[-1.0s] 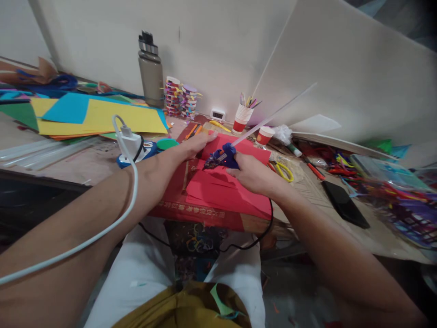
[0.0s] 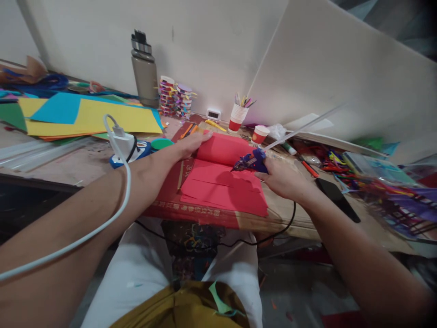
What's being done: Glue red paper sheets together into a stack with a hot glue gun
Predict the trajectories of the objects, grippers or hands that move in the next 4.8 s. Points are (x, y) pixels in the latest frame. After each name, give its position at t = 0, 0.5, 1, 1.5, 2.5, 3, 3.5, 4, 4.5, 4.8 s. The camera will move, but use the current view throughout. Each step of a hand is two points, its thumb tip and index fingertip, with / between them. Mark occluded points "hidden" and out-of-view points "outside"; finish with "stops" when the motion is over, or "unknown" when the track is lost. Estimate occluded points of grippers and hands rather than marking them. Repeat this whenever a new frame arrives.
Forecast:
blue hot glue gun: (254, 162) (235, 159) (230, 156) (240, 157) (271, 167) (266, 165) (279, 166) (279, 168) (253, 162) (263, 163)
right hand: (247, 173)/(252, 168) (236, 170)/(237, 167) (233, 167)/(233, 164) (241, 168)/(241, 164) (270, 177)/(268, 170) (266, 176)/(268, 173) (278, 175)/(278, 170) (279, 179)/(278, 172) (251, 171)/(256, 171) (261, 173)/(264, 171)

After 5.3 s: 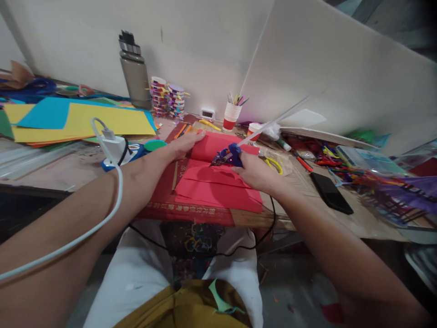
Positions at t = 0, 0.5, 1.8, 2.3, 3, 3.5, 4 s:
blue hot glue gun: (230, 157) (216, 154) (242, 160) (259, 158) (279, 156) (281, 163) (281, 163)
red paper sheet: (220, 149) (224, 146) (218, 148) (224, 151) (220, 160) (217, 156) (217, 156)
left hand: (207, 133)/(212, 139) (206, 133)/(211, 141) (206, 133)/(212, 139) (211, 140)/(215, 141) (218, 138)/(215, 151) (222, 176)/(219, 150) (217, 179)/(214, 150)
right hand: (233, 168)/(234, 164) (217, 165)/(218, 159) (246, 168)/(247, 169) unknown

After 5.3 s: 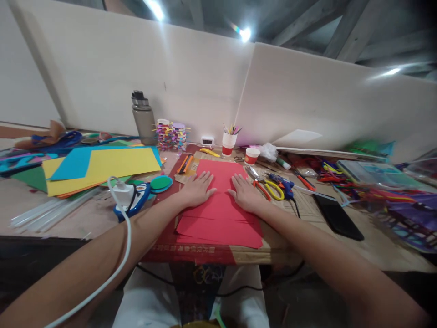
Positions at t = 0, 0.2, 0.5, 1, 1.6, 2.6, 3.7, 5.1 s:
left hand: (215, 190)/(213, 177) (217, 189)/(216, 178) (221, 196)/(224, 182) (219, 201)/(224, 183) (223, 201)/(222, 184) (229, 194)/(224, 179) (220, 202)/(223, 186) (216, 199)/(218, 193)
right hand: (228, 188)/(231, 177) (224, 181)/(229, 168) (213, 190)/(218, 178) (213, 193)/(218, 179) (218, 198)/(223, 184) (221, 209)/(228, 189) (219, 207)/(221, 190) (230, 210)/(227, 203)

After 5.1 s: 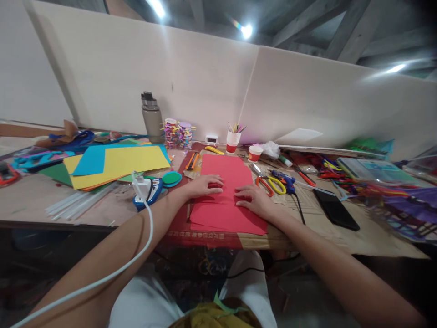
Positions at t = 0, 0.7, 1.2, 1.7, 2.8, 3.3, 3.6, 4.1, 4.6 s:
blue hot glue gun: (286, 180) (286, 180) (286, 180) (297, 169) (240, 186) (262, 183) (246, 184) (271, 185) (270, 185)
left hand: (223, 192)/(224, 188) (219, 184)/(218, 180) (218, 185)/(215, 183) stops
right hand: (236, 203)/(233, 197) (242, 176)/(241, 180) (285, 174)/(289, 176) (293, 177)/(294, 178) (244, 196)/(242, 193) (265, 193)/(264, 190) (251, 194)/(251, 191) (273, 194)/(275, 193) (272, 193)/(274, 192)

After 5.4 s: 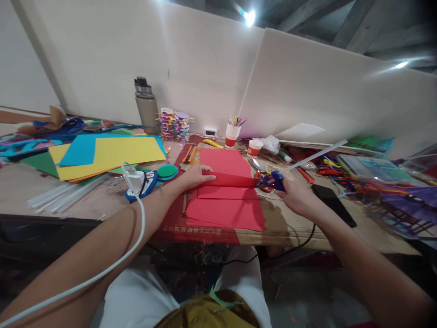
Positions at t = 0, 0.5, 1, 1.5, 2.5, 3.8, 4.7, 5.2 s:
blue hot glue gun: (272, 181) (256, 182) (279, 186) (279, 187) (250, 182) (249, 185) (250, 170) (254, 165)
left hand: (216, 178)/(211, 179) (217, 178)/(211, 180) (217, 178)/(212, 179) (217, 179)/(212, 179) (217, 178)/(211, 179) (217, 178)/(213, 180) (211, 162)/(211, 162) (212, 161)/(212, 160)
right hand: (273, 190)/(275, 187) (258, 191)/(258, 186) (279, 194)/(279, 189) (281, 195)/(279, 190) (251, 191)/(254, 189) (252, 195)/(253, 192) (251, 181)/(249, 173) (258, 174)/(256, 171)

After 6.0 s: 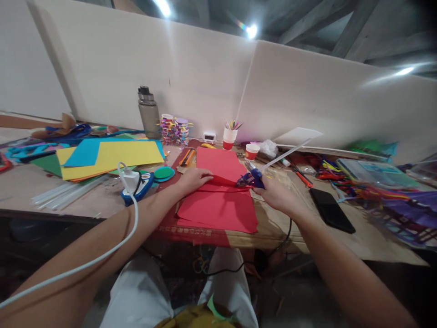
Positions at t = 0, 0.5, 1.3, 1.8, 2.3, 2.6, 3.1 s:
blue hot glue gun: (252, 179) (248, 181) (245, 180) (255, 180) (256, 177) (261, 181) (265, 184)
right hand: (255, 188)/(255, 184) (252, 190)/(253, 187) (246, 186)/(249, 187) (255, 185)/(259, 186) (254, 184)/(258, 183) (260, 186)/(263, 188) (265, 189)/(266, 197)

